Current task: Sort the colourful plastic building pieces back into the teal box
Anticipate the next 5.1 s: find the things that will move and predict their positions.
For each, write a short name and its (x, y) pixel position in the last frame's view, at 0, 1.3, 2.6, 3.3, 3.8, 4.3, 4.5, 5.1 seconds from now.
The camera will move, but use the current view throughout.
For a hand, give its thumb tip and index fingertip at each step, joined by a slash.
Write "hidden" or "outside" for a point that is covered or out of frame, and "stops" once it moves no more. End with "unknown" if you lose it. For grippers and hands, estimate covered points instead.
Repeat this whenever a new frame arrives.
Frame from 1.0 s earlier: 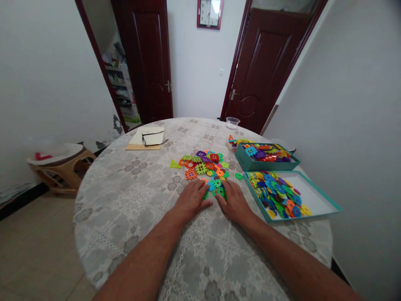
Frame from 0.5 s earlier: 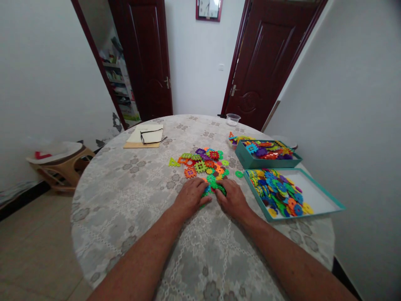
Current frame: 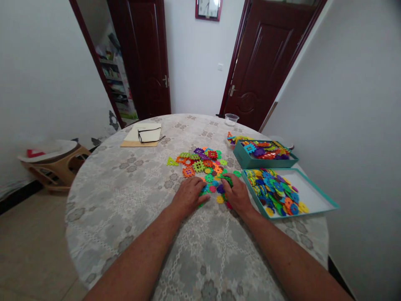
handful of green and blue plastic discs: (227, 181) (279, 178) hidden hidden hidden hidden hidden hidden
handful of multicoloured plastic discs: hidden (204, 188) (199, 192) (199, 191) (209, 192) (213, 194) (213, 194) (207, 193)
left hand: (209, 197)/(208, 186) (205, 192)/(205, 186) (203, 194)/(202, 186) (202, 193)/(201, 188) (202, 194)/(205, 189) (207, 197)/(217, 191) (211, 201)/(217, 193) (205, 197)/(207, 197)
right hand: (224, 180)/(222, 176) (284, 176)/(282, 176) (229, 199)/(228, 195) (227, 204)/(226, 199) (224, 205)/(223, 202) (217, 198)/(216, 197) (216, 198)/(215, 196) (227, 196)/(228, 192)

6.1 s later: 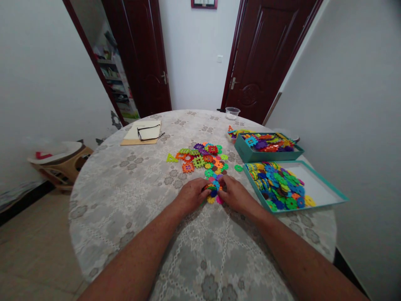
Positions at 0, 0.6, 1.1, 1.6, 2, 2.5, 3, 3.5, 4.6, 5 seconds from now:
handful of multicoloured plastic discs: (212, 189) (212, 186) (199, 178) (200, 180) (200, 180) (209, 187) (212, 189) (211, 188) (230, 184) (285, 167)
left hand: (210, 191)/(213, 190) (208, 190)/(214, 181) (202, 181)/(201, 180) (203, 183)/(203, 181) (203, 183)/(203, 182) (209, 193)/(210, 192) (211, 194)/(209, 194) (210, 192)/(210, 192) (214, 197)/(213, 185) (198, 201)/(203, 194)
right hand: (220, 190)/(218, 185) (217, 192)/(208, 182) (213, 201)/(212, 195) (214, 199)/(213, 198) (213, 197)/(214, 196) (223, 186)/(218, 181) (220, 192)/(215, 188) (217, 194)/(220, 190) (227, 185)/(226, 183) (285, 165)/(287, 164)

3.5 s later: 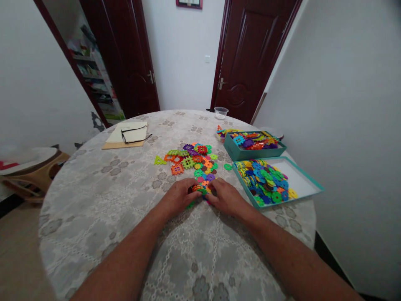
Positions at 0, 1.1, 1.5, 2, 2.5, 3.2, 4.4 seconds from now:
handful of multicoloured plastic discs: (201, 189) (219, 184) (270, 164) hidden hidden hidden hidden
small stack of green plastic discs: hidden hidden (189, 196) (189, 189) (194, 191) (194, 189) (204, 203)
left hand: (200, 193)/(200, 193) (204, 198)/(203, 186) (188, 203)/(193, 196) (189, 197)/(194, 186) (193, 197)/(198, 191) (194, 195)/(198, 181) (204, 208)/(210, 205)
right hand: (208, 195)/(210, 190) (216, 185)/(215, 183) (271, 162)/(272, 161) (247, 164)/(245, 163) (207, 199)/(209, 195) (208, 188)/(208, 182) (208, 190)/(206, 187)

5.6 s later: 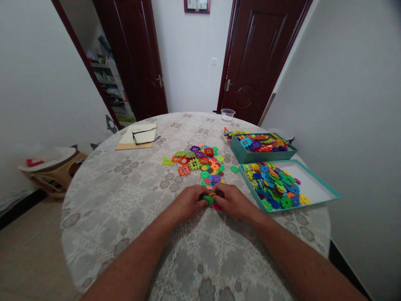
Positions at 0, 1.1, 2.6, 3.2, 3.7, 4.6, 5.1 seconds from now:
small stack of green plastic discs: (209, 199) (207, 199) (260, 169) hidden hidden hidden hidden
large purple plastic disc: (216, 179) (216, 179) (216, 179) (216, 179) (216, 180) (219, 184) (228, 182)
left hand: (207, 203)/(211, 200) (205, 203)/(204, 204) (206, 195)/(212, 184) (209, 197)/(211, 192) stops
right hand: (214, 197)/(214, 200) (220, 206)/(219, 203) (261, 169)/(256, 164) (221, 185)/(217, 178) (215, 182)/(216, 179) (219, 190)/(215, 183) (229, 181)/(225, 179)

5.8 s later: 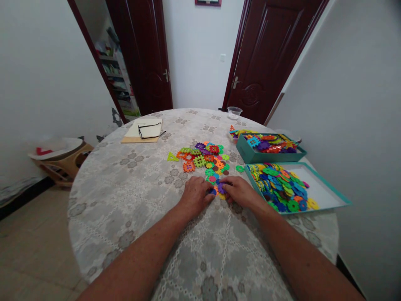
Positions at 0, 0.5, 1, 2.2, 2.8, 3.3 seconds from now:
large purple plastic disc: (220, 187) (221, 186) (219, 186) (234, 172) hidden hidden
left hand: (213, 197)/(213, 190) (213, 196)/(212, 190) (212, 196)/(212, 190) (216, 195)/(219, 181) (221, 207)/(222, 206) (217, 205)/(219, 201)
right hand: (223, 186)/(216, 186) (224, 184)/(220, 187) (221, 182)/(215, 185) (233, 175)/(228, 173) (279, 163)/(276, 161) (224, 199)/(221, 200)

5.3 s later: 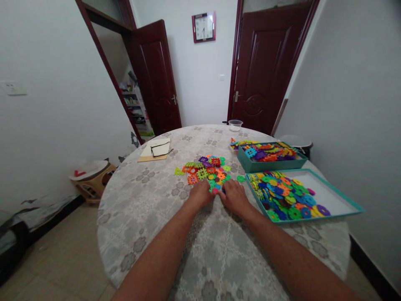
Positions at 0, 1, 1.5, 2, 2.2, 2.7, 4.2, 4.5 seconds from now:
small pink plastic disc: (216, 191) (214, 192) (222, 185) hidden hidden hidden hidden hidden
left hand: (215, 192)/(211, 190) (215, 195)/(216, 194) (216, 198)/(215, 197) (213, 193)/(213, 195) (207, 187)/(208, 187) (200, 185)/(199, 177) (207, 187)/(203, 180) (208, 189)/(204, 181)
right hand: (220, 192)/(224, 191) (217, 196)/(213, 189) (222, 189)/(222, 191) (271, 169)/(272, 164) (231, 181)/(230, 171) (223, 180)/(228, 172) (223, 161)/(220, 157) unknown

